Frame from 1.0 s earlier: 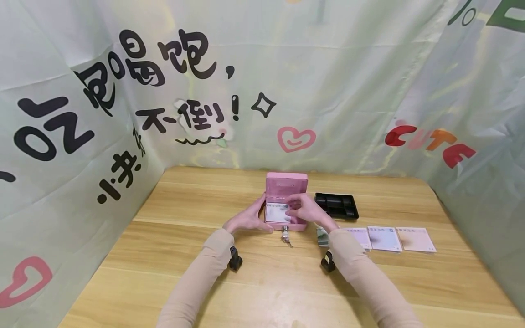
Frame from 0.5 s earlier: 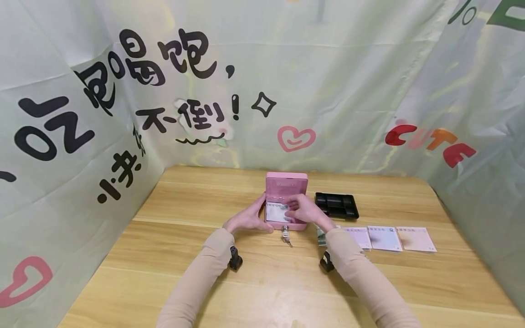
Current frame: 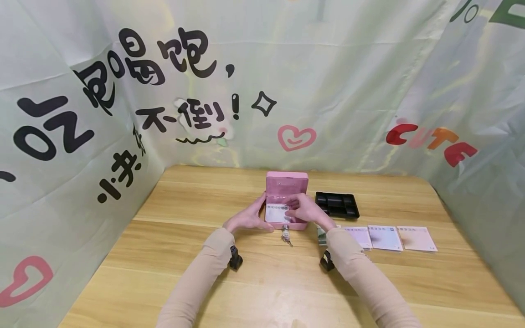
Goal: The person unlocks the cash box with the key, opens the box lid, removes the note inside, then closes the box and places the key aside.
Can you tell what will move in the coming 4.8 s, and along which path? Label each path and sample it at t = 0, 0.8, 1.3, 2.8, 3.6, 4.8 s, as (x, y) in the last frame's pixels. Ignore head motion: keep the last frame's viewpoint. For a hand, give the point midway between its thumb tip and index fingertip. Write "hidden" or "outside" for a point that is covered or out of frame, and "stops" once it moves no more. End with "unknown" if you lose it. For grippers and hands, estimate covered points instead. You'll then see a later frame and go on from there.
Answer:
pale green folded banknote: (277, 213) (278, 213) (278, 213) (279, 211) (282, 203) (312, 233)
right hand: (288, 210) (288, 210) (287, 211) (288, 206) (295, 198) (325, 227)

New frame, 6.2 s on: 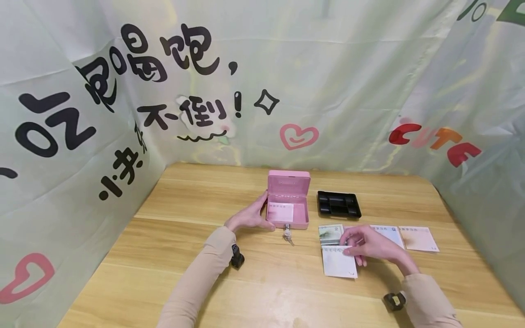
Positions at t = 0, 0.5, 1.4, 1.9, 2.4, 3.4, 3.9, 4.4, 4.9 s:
right hand: (348, 253) (347, 253) (349, 252) (354, 250) (349, 243) (318, 214) (307, 204) (299, 204) (295, 206)

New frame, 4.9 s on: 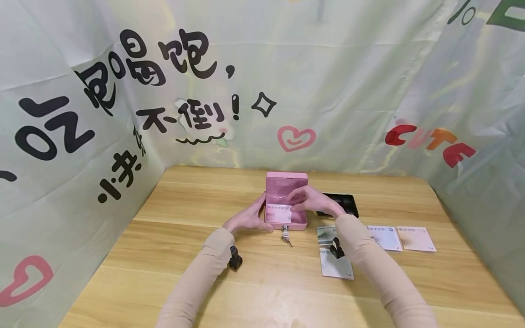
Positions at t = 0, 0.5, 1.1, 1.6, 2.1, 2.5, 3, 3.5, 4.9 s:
pink folded banknote: (279, 214) (279, 214) (278, 214) (278, 214) (278, 212) (278, 212) (281, 209) (283, 203) (314, 213)
right hand: (293, 207) (290, 209) (288, 210) (289, 208) (289, 206) (287, 206) (290, 202) (294, 195) (326, 204)

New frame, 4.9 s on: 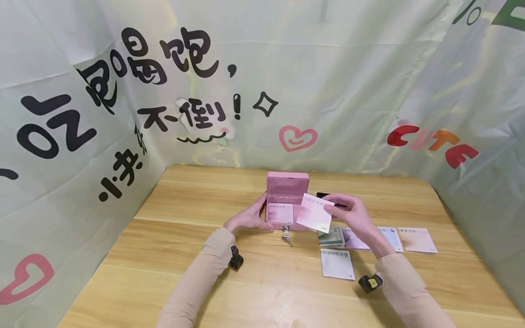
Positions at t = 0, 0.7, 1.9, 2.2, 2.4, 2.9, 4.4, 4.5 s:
pink folded banknote: (315, 213) (340, 222) (370, 244) (373, 251) (374, 256) (374, 262) (370, 268) (370, 268)
right hand: (328, 205) (353, 214) (384, 233) (387, 239) (388, 244) (387, 250) (382, 256) (383, 256)

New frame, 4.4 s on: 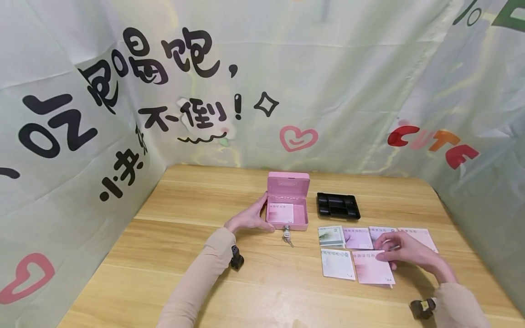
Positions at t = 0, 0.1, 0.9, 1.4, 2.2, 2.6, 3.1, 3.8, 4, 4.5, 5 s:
pink folded banknote: (372, 267) (373, 267) (372, 278) stops
right hand: (383, 256) (383, 256) (390, 237) (367, 214) (314, 206) (297, 207) (289, 209) (288, 214) (288, 213) stops

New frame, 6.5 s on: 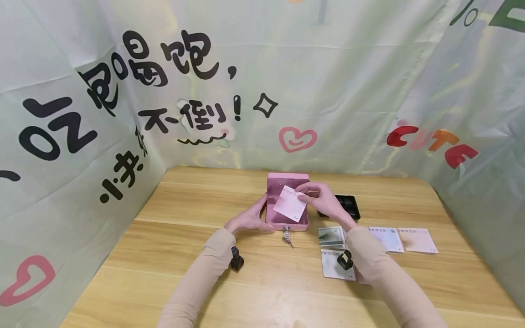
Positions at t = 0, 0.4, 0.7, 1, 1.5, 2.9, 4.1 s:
pink folded banknote: (290, 204) (300, 205) (311, 206) (324, 208) (344, 211) (403, 239) (412, 268)
right hand: (301, 195) (312, 196) (324, 197) (337, 199) (359, 203) (415, 228) (421, 255)

